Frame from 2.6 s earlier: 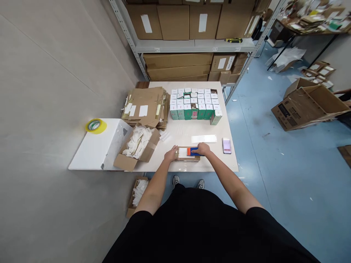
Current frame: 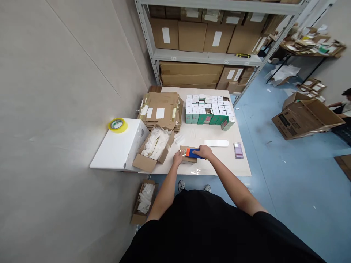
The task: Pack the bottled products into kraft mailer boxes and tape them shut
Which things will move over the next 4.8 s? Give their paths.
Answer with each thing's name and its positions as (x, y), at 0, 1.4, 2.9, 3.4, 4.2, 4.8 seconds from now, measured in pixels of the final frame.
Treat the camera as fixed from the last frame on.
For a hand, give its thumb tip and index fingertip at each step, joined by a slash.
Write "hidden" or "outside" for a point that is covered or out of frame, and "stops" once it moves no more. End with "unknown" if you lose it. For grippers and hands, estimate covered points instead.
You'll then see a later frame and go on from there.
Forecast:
small kraft mailer box: (188, 156) (198, 152) (211, 157) (204, 154) (193, 155) (194, 153)
orange and blue tape dispenser: (193, 153) (212, 155) (236, 162) (222, 157) (196, 149) (212, 152)
left hand: (183, 150)/(184, 151) (189, 146)/(189, 147) (202, 153)/(200, 152) (195, 151)/(193, 149) (188, 147)/(189, 149) (187, 148)/(188, 151)
right hand: (193, 152)/(198, 152) (213, 154)/(217, 157) (235, 160)/(240, 162) (223, 156)/(228, 158) (195, 148)/(200, 146) (212, 151)/(218, 150)

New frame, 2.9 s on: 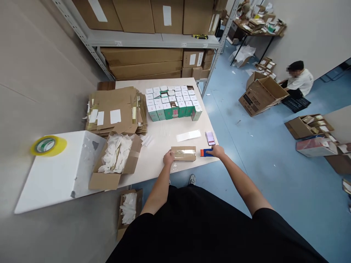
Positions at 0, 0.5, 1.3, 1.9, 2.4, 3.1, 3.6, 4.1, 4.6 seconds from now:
small kraft mailer box: (184, 153) (176, 152) (165, 156) (165, 153) (165, 154) (163, 153) (164, 152) (164, 153) (166, 146)
orange and blue tape dispenser: (207, 153) (193, 151) (165, 150) (183, 149) (185, 152) (204, 153) stops
left hand: (174, 152)/(173, 151) (166, 151)/(164, 150) (157, 150)/(159, 151) (157, 151)/(159, 153) (156, 151)/(159, 154) (155, 150)/(157, 154) (155, 150)/(157, 154) (157, 150)/(158, 153) (161, 155)/(157, 148)
right hand: (206, 151)/(211, 151) (193, 150)/(199, 151) (163, 150)/(168, 146) (181, 148)/(187, 146) (184, 151)/(189, 150) (204, 156)/(205, 154) (186, 150)/(185, 146) (170, 152)/(170, 153) (178, 147)/(175, 149)

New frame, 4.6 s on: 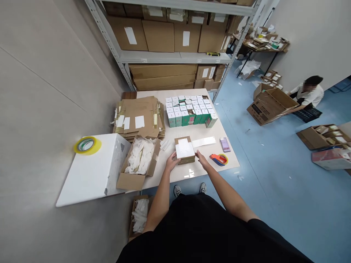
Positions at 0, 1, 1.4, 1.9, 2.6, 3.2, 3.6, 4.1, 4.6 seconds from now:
white shipping label: (200, 142) (202, 141) (200, 144) (203, 139) (219, 137) (221, 134) (209, 141) (186, 132) (185, 133)
left hand: (181, 159)/(177, 152) (199, 140)/(198, 137) (198, 144)/(197, 141) (202, 139)/(202, 139) (219, 135)/(215, 135) (217, 135)/(215, 132) (208, 143)/(206, 146) (189, 138)/(186, 139) (188, 139)/(184, 140)
right hand: (198, 151)/(194, 154) (208, 139)/(207, 135) (208, 148)/(205, 143) (209, 142)/(207, 138) (231, 135)/(233, 138) (234, 135)/(231, 134) (214, 137)/(210, 134) (199, 140)/(198, 140) (197, 141)/(197, 142)

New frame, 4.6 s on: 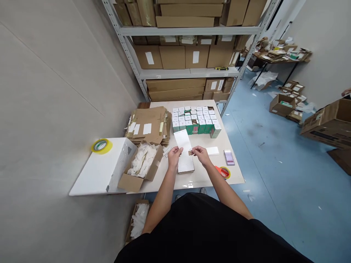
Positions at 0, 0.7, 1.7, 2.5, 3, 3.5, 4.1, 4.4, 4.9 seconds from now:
white shipping label: (183, 141) (183, 152) (176, 150) (171, 157) (109, 198) (61, 261) outside outside (63, 243)
label backing paper: hidden hidden hidden (178, 153) (142, 180) (110, 220) (117, 230) hidden hidden
right hand: (192, 150)/(192, 151) (184, 152)/(184, 154) (179, 152)/(179, 153) (182, 152)/(183, 154) (144, 175)/(149, 174) (105, 223)/(112, 217) (117, 224)/(117, 224) (101, 222)/(105, 221) (71, 244)/(75, 238)

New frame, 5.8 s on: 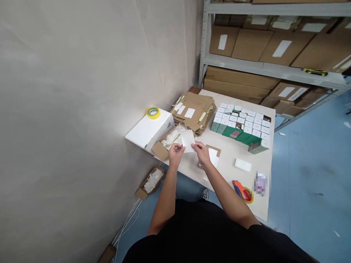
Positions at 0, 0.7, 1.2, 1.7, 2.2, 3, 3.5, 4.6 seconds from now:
small kraft mailer box: (213, 156) (213, 156) (213, 156) (213, 156) (213, 156) (213, 156) (209, 158) (203, 154)
white shipping label: (188, 141) (212, 149) (208, 151) (208, 151) (208, 151) (208, 152) (209, 152) hidden
left hand: (184, 147)/(179, 147) (206, 152)/(205, 152) (204, 152)/(203, 151) (203, 153)/(203, 153) (202, 154)/(203, 153) (206, 154)/(207, 149) (211, 159)/(209, 148) (197, 161)/(197, 148)
right hand: (192, 144)/(191, 144) (215, 155)/(219, 155) (211, 155)/(214, 155) (211, 156)/(213, 156) (211, 157)/(213, 155) (212, 156)/(215, 157) (212, 164)/(214, 161) (205, 160)/(209, 155)

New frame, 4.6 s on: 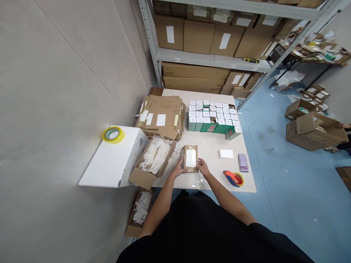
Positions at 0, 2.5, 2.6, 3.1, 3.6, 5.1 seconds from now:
small kraft mailer box: (190, 159) outside outside outside outside hidden
left hand: (189, 170)/(183, 156) outside outside outside (169, 199)/(158, 190) (219, 167)/(217, 159)
right hand: (197, 166)/(197, 158) outside outside outside (187, 186)/(182, 174) (235, 181)/(235, 176)

